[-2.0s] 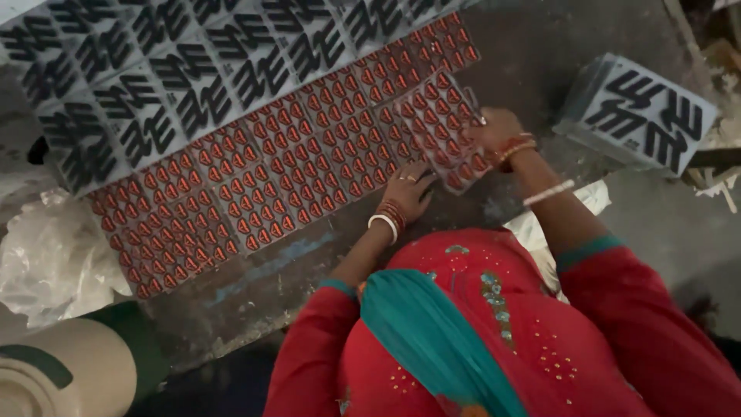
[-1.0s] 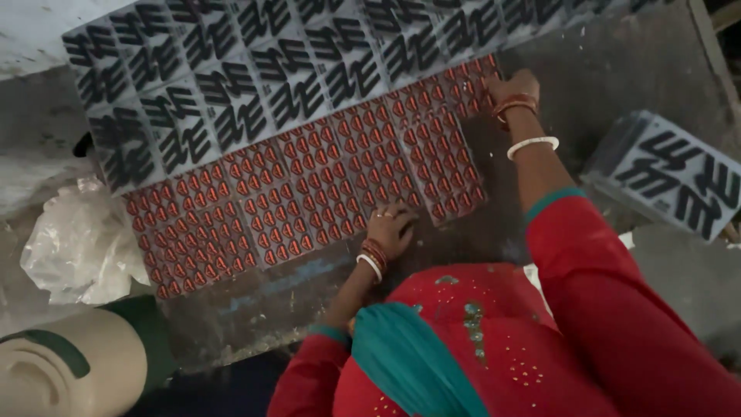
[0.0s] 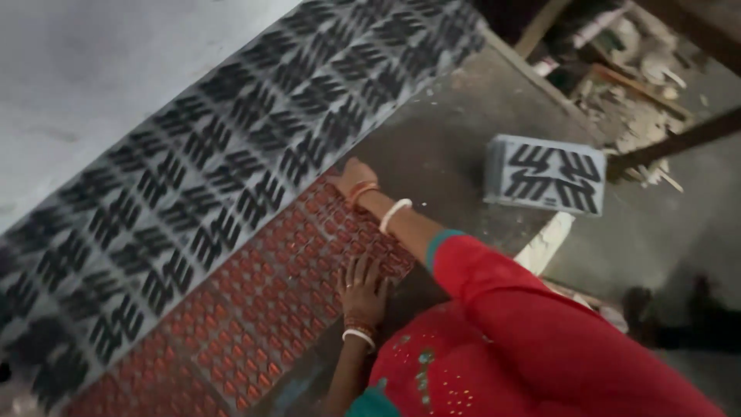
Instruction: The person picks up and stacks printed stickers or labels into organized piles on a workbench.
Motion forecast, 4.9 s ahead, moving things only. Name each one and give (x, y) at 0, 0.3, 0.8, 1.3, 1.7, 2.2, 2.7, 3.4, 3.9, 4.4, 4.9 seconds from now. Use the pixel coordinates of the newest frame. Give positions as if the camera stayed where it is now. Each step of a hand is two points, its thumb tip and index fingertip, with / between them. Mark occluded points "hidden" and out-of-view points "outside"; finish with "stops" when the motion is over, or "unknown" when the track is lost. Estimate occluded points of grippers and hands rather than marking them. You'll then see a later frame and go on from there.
stack of red sticker sheets: (376, 246) (376, 246) (376, 209) (375, 211) (376, 184) (400, 177) stops
bundle of red sticker sheets: (145, 394) (145, 394) (145, 394) (145, 394) (145, 394) (145, 394) (136, 394) (152, 377) (160, 367) (203, 340) (242, 310)
red sticker sheet: (330, 197) (305, 197) hidden hidden hidden hidden hidden hidden hidden hidden hidden
red sticker sheet: hidden hidden (333, 248) (333, 248) (333, 248) (333, 248) (315, 233) hidden hidden hidden hidden
left hand: (386, 277)/(377, 255) (385, 276)/(376, 254) (360, 241)/(353, 232) (384, 246)/(369, 230) (293, 281)/(279, 271) (150, 372)/(142, 386) (145, 383)/(116, 410) (145, 385)/(130, 392) (199, 347)/(143, 371) (209, 344)/(198, 342) (241, 316)/(232, 330)
right hand: (328, 176)/(354, 170) (311, 183)/(314, 187) (401, 189)/(410, 167) (390, 200)/(398, 186) (403, 175)/(407, 161) (378, 227)/(391, 196) (343, 214)/(358, 198) (306, 253)/(319, 243) (300, 252)/(311, 234) (301, 252)/(313, 237) (299, 247)/(312, 248)

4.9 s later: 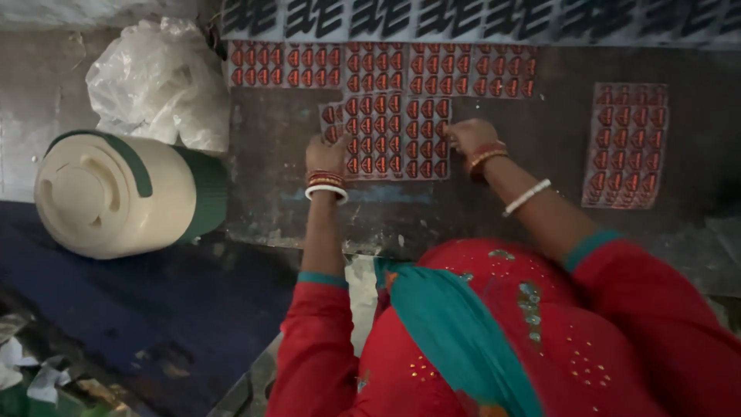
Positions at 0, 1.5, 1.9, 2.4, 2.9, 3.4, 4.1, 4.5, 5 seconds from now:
bundle of red sticker sheets: (368, 137) (421, 155) (421, 155) (421, 155) (421, 155) (421, 155) (421, 155) (421, 155) (417, 146)
red sticker sheet: (505, 72) (498, 83) (444, 152) (439, 179) hidden hidden hidden hidden hidden
red sticker sheet: (256, 65) (244, 73) (228, 60) (318, 85) (320, 102) (434, 153) (434, 153) hidden hidden
red sticker sheet: (440, 70) (440, 70) (440, 70) (431, 91) (444, 172) hidden hidden hidden hidden
red sticker sheet: (375, 67) (375, 67) (375, 67) (375, 67) (375, 67) (375, 67) (370, 62) (387, 138) hidden
left hand: (348, 137)/(330, 140) (255, 77)/(226, 78) (222, 92)/(212, 83) (314, 91)/(282, 82) (313, 105)/(301, 101) (394, 98)/(358, 94) (358, 59)/(351, 50) (368, 144)/(347, 132) (396, 168)/(385, 161)
right hand: (442, 124)/(447, 134) (514, 76)/(526, 76) (472, 142)/(489, 116) (457, 82)/(460, 89) (489, 174)/(501, 157) (533, 164)/(545, 145) (537, 150)/(542, 135) (469, 133)/(475, 129) (444, 127)/(463, 132)

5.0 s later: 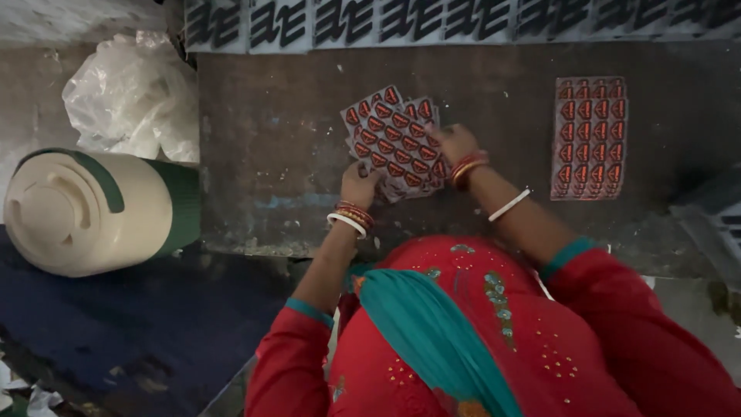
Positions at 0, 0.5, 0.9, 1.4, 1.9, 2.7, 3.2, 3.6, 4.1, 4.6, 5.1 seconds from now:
stack of red sticker sheets: (589, 138) (589, 138) (589, 138) (589, 138) (589, 138) (589, 138) (589, 138) (569, 126) (581, 127) (629, 109) (648, 76)
bundle of red sticker sheets: (397, 145) (401, 147) (388, 138) (403, 142) (440, 150) (536, 153) (566, 126) hidden hidden hidden hidden
left hand: (380, 171)/(368, 166) (383, 166)/(373, 159) (385, 160)/(376, 151) (394, 153)/(362, 122) (421, 157)/(397, 123) (492, 138)/(492, 103) (515, 157)/(507, 138) (511, 153)/(509, 138) (492, 158)/(494, 143) (504, 130)/(504, 79) (514, 114)/(509, 82)
right hand: (425, 129)/(444, 134) (420, 124)/(424, 133) (420, 142)/(437, 133) (439, 129)/(434, 122) (481, 156)/(478, 119) (550, 167)/(562, 140) (603, 134)/(639, 129) (549, 120)/(567, 135) (539, 119)/(558, 125) (549, 141)/(557, 118) (564, 125)/(583, 99)

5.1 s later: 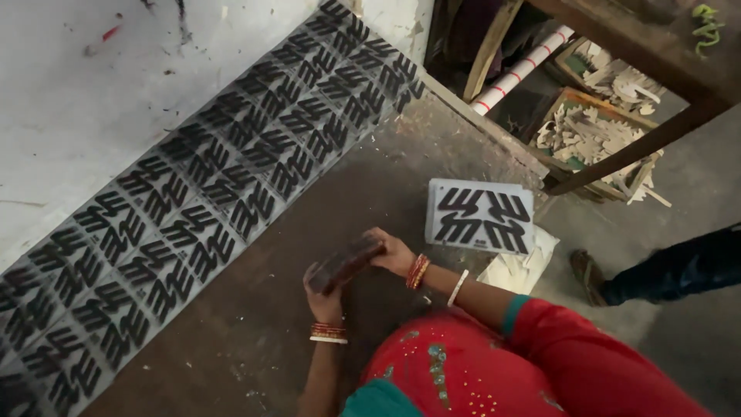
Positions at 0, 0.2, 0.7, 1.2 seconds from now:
stack of red sticker sheets: (345, 263) (347, 270) (338, 324) (439, 315)
left hand: (341, 276)/(317, 264) (333, 278)/(319, 271) (316, 322)/(315, 319) (388, 337)/(397, 328)
right hand: (370, 264)/(362, 239) (365, 264)/(363, 251) (358, 305)/(356, 294) (447, 340)/(447, 323)

